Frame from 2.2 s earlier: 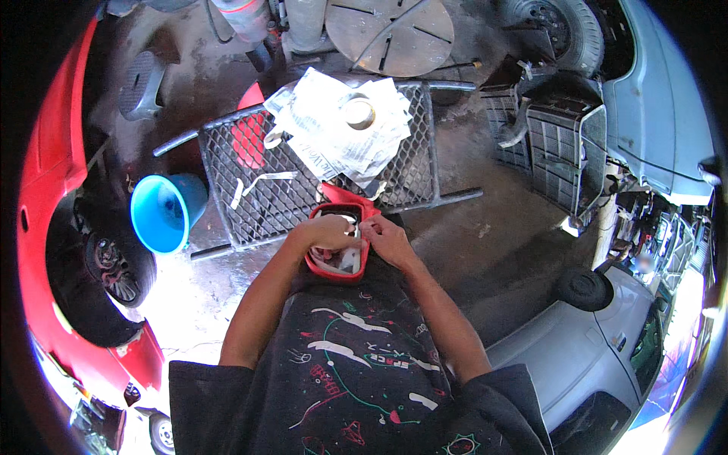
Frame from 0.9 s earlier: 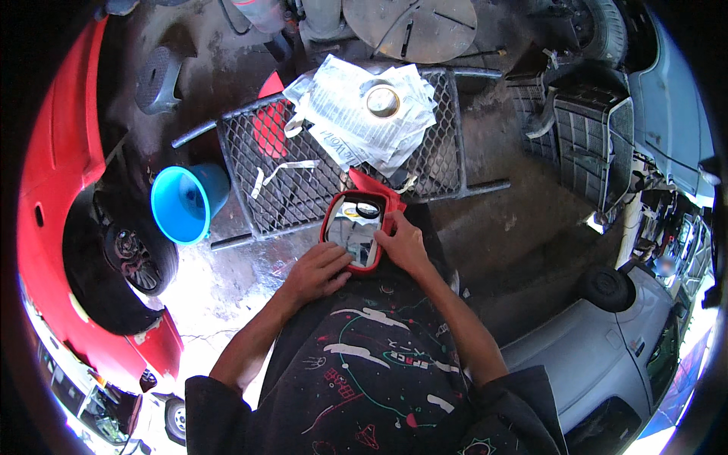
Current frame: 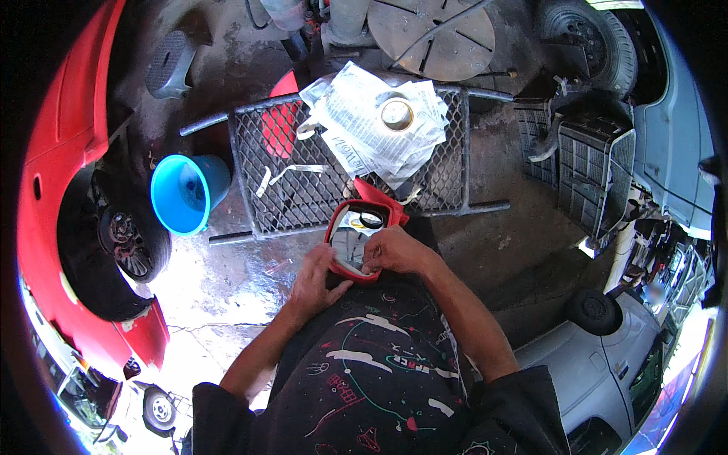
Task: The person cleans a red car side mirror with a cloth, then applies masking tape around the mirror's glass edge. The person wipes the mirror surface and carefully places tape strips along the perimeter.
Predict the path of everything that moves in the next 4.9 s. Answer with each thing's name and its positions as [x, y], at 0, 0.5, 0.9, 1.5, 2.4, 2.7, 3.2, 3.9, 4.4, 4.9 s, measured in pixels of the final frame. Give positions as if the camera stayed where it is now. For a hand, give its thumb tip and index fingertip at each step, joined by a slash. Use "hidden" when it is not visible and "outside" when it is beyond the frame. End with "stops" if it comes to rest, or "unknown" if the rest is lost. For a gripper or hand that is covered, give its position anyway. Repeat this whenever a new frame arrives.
red car side mirror: [359, 235] [358, 235] [359, 233] [373, 237] [381, 244] [384, 241] [387, 237] [397, 237] [396, 237] [387, 235]
left hand: [347, 282]/[335, 253] [339, 280]/[324, 246] [343, 279]/[336, 246] [353, 283]/[353, 238] [362, 283]/[367, 239] [361, 280]/[360, 220] [358, 282]/[370, 220] [403, 282]/[387, 231] [399, 279]/[381, 232] [389, 274]/[381, 235]
right hand: [366, 273]/[369, 263] [356, 259]/[364, 254] [352, 260]/[367, 253] [366, 239]/[344, 231] [374, 231]/[357, 217] [378, 228]/[369, 213] [407, 214]/[414, 217] [416, 249]/[423, 242] [399, 220]/[405, 219] [390, 285]/[394, 270]

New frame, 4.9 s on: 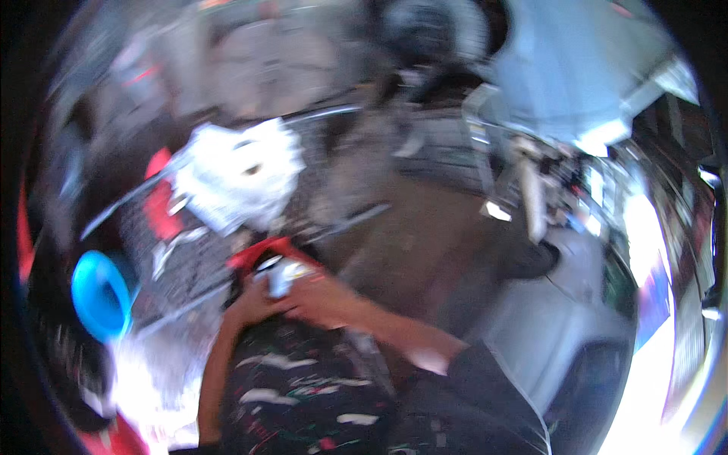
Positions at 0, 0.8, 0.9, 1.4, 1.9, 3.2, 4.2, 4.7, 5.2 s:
red car side mirror: [276, 271] [290, 265] [289, 264] [282, 264] [289, 270] [294, 269] [289, 281] [288, 275] [285, 276]
roll of masking tape: [247, 158] [247, 158] [247, 158] [247, 158] [247, 158] [247, 158] [261, 155] [330, 254] [329, 267]
left hand: [292, 306]/[275, 275] [273, 306]/[273, 284] [272, 306]/[271, 285] [283, 304]/[283, 290] [291, 308]/[292, 290] [303, 276]/[281, 251] [330, 309]/[296, 274] [282, 280]/[253, 277] [287, 299]/[274, 298]
right hand: [295, 315]/[294, 300] [293, 306]/[287, 284] [298, 307]/[288, 293] [295, 305]/[286, 285] [343, 242]/[343, 235] [295, 267]/[317, 257] [263, 178]/[267, 167] [317, 268]/[329, 266] [308, 285]/[317, 283]

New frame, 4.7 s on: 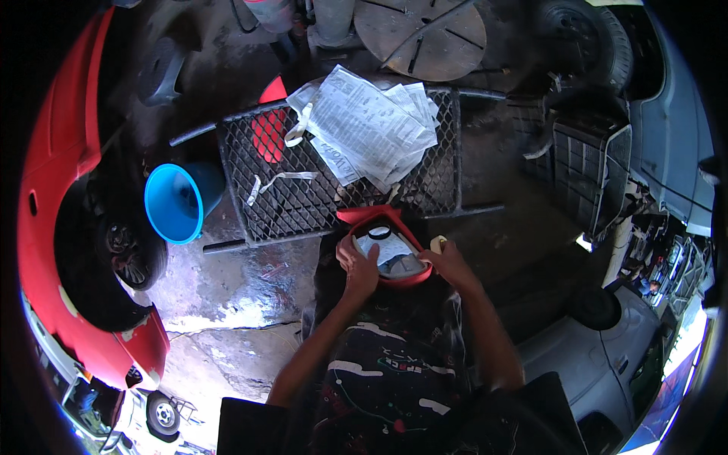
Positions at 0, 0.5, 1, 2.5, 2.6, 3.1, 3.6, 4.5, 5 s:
red car side mirror: [387, 248] [382, 247] [377, 246] [379, 261] [380, 259] [396, 264] [403, 251] [416, 215] [416, 215]
roll of masking tape: [439, 247] [436, 263] [428, 257] [434, 266] [432, 263] [452, 257] [443, 226] [428, 178] [451, 196]
left hand: [379, 250]/[349, 236] [379, 273]/[363, 263] [376, 280]/[364, 265] [361, 254]/[371, 258] [360, 251]/[370, 254] [364, 245]/[380, 259] [380, 257]/[373, 264] [414, 261]/[389, 256] [394, 232]/[394, 220]
right hand: [419, 253]/[429, 252] [406, 268]/[413, 267] [402, 281]/[420, 260] [414, 295]/[438, 262] [415, 292]/[435, 258] [439, 282]/[439, 252] [415, 217]/[431, 217] [420, 189]/[425, 184] [448, 217]/[445, 205]

